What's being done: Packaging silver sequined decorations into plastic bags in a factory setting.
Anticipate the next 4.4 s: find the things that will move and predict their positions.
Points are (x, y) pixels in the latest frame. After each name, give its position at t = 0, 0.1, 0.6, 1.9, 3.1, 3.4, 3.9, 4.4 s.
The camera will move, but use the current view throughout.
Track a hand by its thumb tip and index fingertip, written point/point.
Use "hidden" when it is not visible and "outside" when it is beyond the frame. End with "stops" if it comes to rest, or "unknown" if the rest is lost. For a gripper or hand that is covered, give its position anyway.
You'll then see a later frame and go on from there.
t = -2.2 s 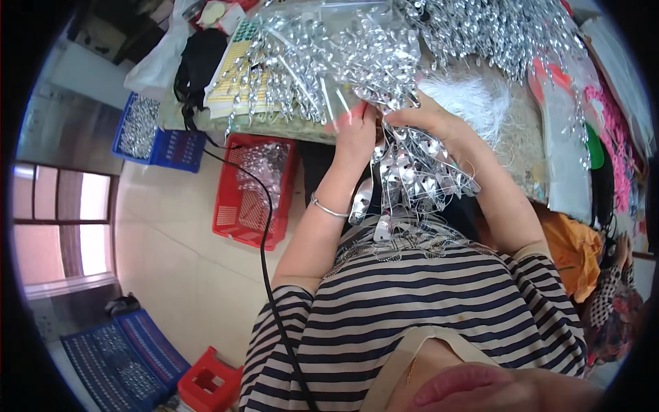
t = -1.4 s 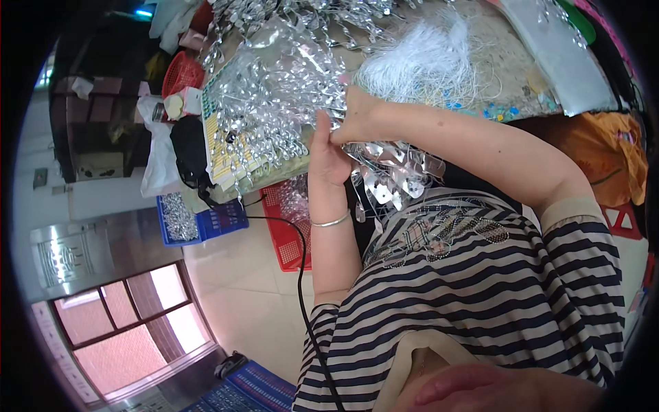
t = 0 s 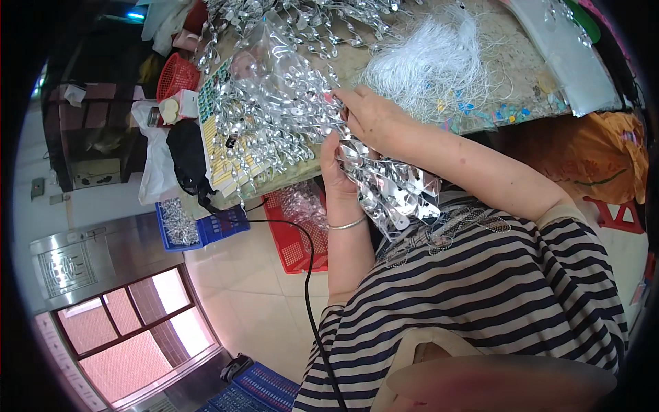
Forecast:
bundle of silver spiral decorations: (348, 149) (348, 148) (342, 152) (333, 153) (344, 154) (344, 153) (342, 152) (316, 165)
clear plastic bag with pink strip: (283, 72) (284, 71) (279, 77) (265, 69) (244, 59) (244, 45) (263, 40) (295, 46)
left hand: (335, 130)/(343, 111) (334, 125)/(345, 111) (323, 131)/(338, 126) (306, 156)/(337, 125) (321, 142)/(358, 135) (318, 146)/(352, 124) (316, 145)/(350, 128) (288, 167)/(325, 142)
right hand: (348, 117)/(338, 96) (351, 117)/(339, 92) (354, 131)/(338, 117) (318, 97)/(319, 95) (266, 33)/(267, 30) (266, 20)/(269, 19) (304, 28)/(304, 23) (348, 28)/(336, 9)

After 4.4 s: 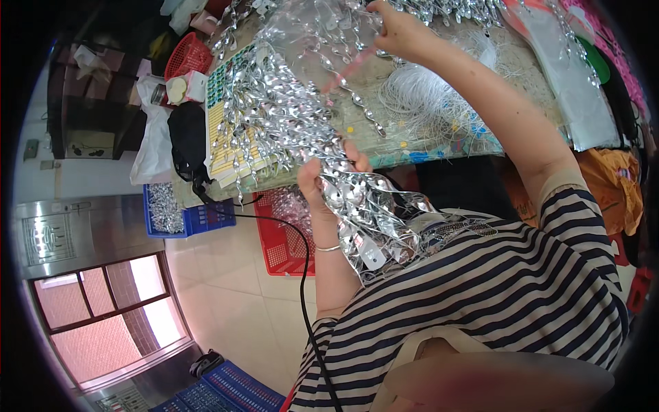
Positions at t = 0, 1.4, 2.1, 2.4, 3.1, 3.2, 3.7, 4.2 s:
bundle of silver spiral decorations: (332, 165) (315, 181) (311, 187) (312, 187) (334, 143) (344, 133) (414, 122) (442, 109)
clear plastic bag with pink strip: (324, 43) (320, 71) (310, 81) (311, 81) (318, 92) stops
left hand: (303, 162)/(343, 143) (288, 180)/(327, 168) (283, 184)/(322, 169) (284, 185)/(321, 171) (304, 126)/(330, 110) (305, 118)/(337, 102) (371, 114)/(416, 101) (451, 99)/(455, 123)
right hand: (378, 37)/(369, 15) (374, 83)/(377, 78) (349, 92)/(355, 80) (347, 88)/(355, 85) (320, 182)/(331, 105) (329, 173)/(336, 92) (408, 168)/(392, 103) (442, 136)/(433, 110)

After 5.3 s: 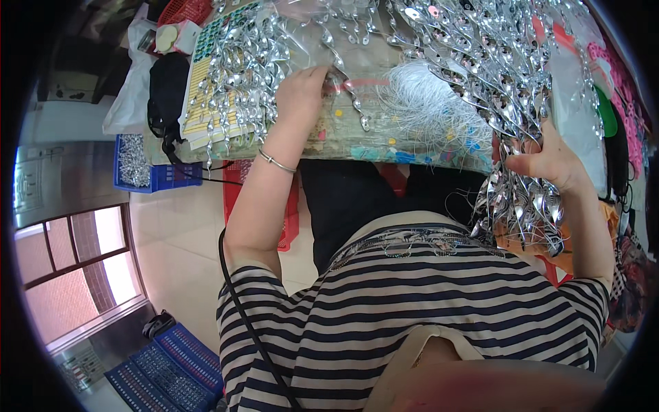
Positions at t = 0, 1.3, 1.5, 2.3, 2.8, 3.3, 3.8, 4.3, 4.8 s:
bundle of silver spiral decorations: (512, 118) (506, 158) (509, 154) (505, 158) (493, 161) (483, 155) (471, 156) (465, 156) (479, 150)
clear plastic bag with pink strip: (340, 54) (380, 75) (393, 90) (416, 114) (424, 117) (431, 116) (417, 115) (423, 123) (401, 127)
left hand: (322, 83)/(330, 65) (403, 83)/(405, 83) (388, 73)/(390, 68) (401, 93)/(402, 88) (406, 86)/(404, 77) (430, 70)/(427, 64) (433, 67)/(429, 64) (442, 95)/(448, 87) (414, 134)/(421, 111)
right hand: (510, 163)/(504, 110) (509, 207)/(496, 156) (508, 202)/(493, 149) (507, 195)/(495, 143) (496, 197)/(491, 148) (491, 187)/(490, 131) (485, 191)/(482, 136) (480, 193)/(472, 136) (490, 184)/(484, 131)

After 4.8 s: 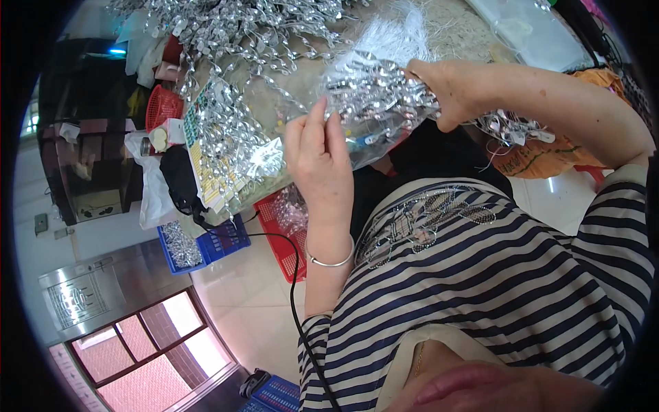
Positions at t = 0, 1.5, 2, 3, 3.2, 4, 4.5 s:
bundle of silver spiral decorations: (417, 98) (380, 97) (380, 96) (380, 107) (375, 108) (343, 94) (342, 121)
clear plastic bag with pink strip: (324, 122) (263, 102) (260, 94) (289, 114) (287, 111) (274, 83) (285, 75)
left hand: (333, 121)/(323, 102) (291, 37)/(289, 29) (326, 75)/(332, 56) (352, 118)/(316, 99) (343, 130)/(282, 123) (329, 84)/(315, 77) (331, 100)/(328, 91)
right hand: (445, 120)/(413, 79) (381, 124)/(379, 80) (385, 124)/(378, 92) (387, 133)/(379, 103) (386, 136)/(379, 102) (345, 117)/(345, 72) (338, 142)/(350, 91)

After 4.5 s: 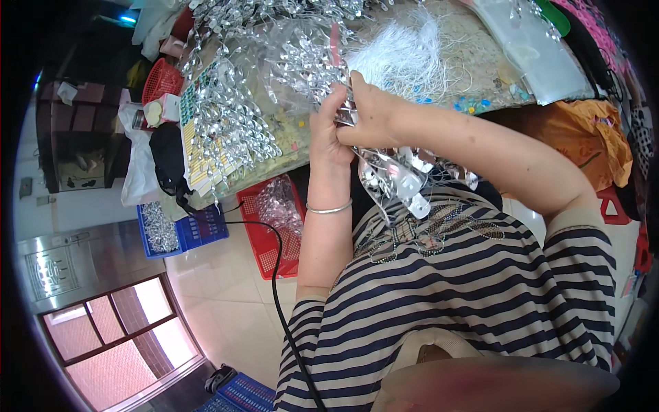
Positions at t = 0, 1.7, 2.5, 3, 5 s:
bundle of silver spiral decorations: (348, 113) (335, 137) (334, 139) (338, 140) (342, 135)
clear plastic bag with pink strip: (299, 60) (275, 70) (281, 69) (281, 66) (283, 60)
left hand: (341, 91)/(338, 83) (311, 120)/(337, 108) (305, 119)/(340, 101) (302, 123)/(333, 111) (318, 119)/(352, 102)
right hand: (342, 133)/(360, 86) (331, 95)/(326, 80) (343, 113)/(344, 98) (332, 103)/(329, 88) (319, 60)/(318, 33)

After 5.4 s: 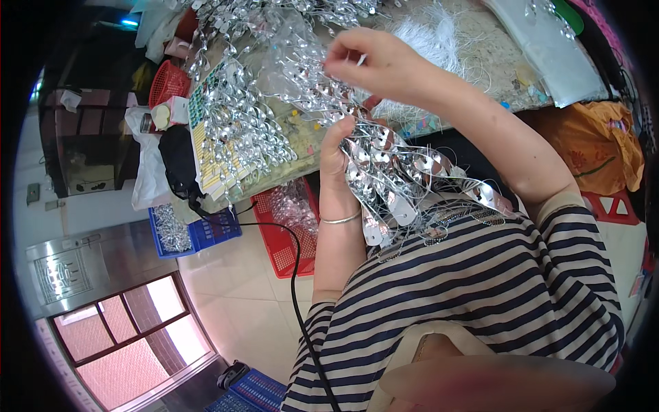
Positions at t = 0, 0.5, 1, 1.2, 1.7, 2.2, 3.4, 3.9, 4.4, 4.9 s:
bundle of silver spiral decorations: (360, 134) (366, 127) (374, 117) (374, 113) (385, 113) (390, 114) (394, 118) (382, 114) (374, 122) (379, 129)
clear plastic bag with pink strip: (299, 64) (303, 55) (314, 47) (313, 49) (314, 56) (317, 58) (314, 60) (317, 60) (314, 71) (344, 79)
left hand: (343, 117)/(374, 101) (354, 112)/(379, 98) (374, 106)/(393, 97) (370, 103)/(392, 96) (389, 98)/(386, 91) (395, 97)/(378, 87) (405, 100)/(386, 77) (387, 100)/(378, 81) (372, 102)/(376, 96) (349, 122)/(378, 108)
right hand: (333, 74)/(336, 54) (351, 38)/(346, 22) (322, 14)/(322, 8) (323, 22)/(323, 14) (324, 31)/(317, 25) (305, 33)/(306, 28) (281, 44)/(285, 39) (363, 26)/(348, 11) (383, 91)/(367, 87) (423, 127)/(411, 116)

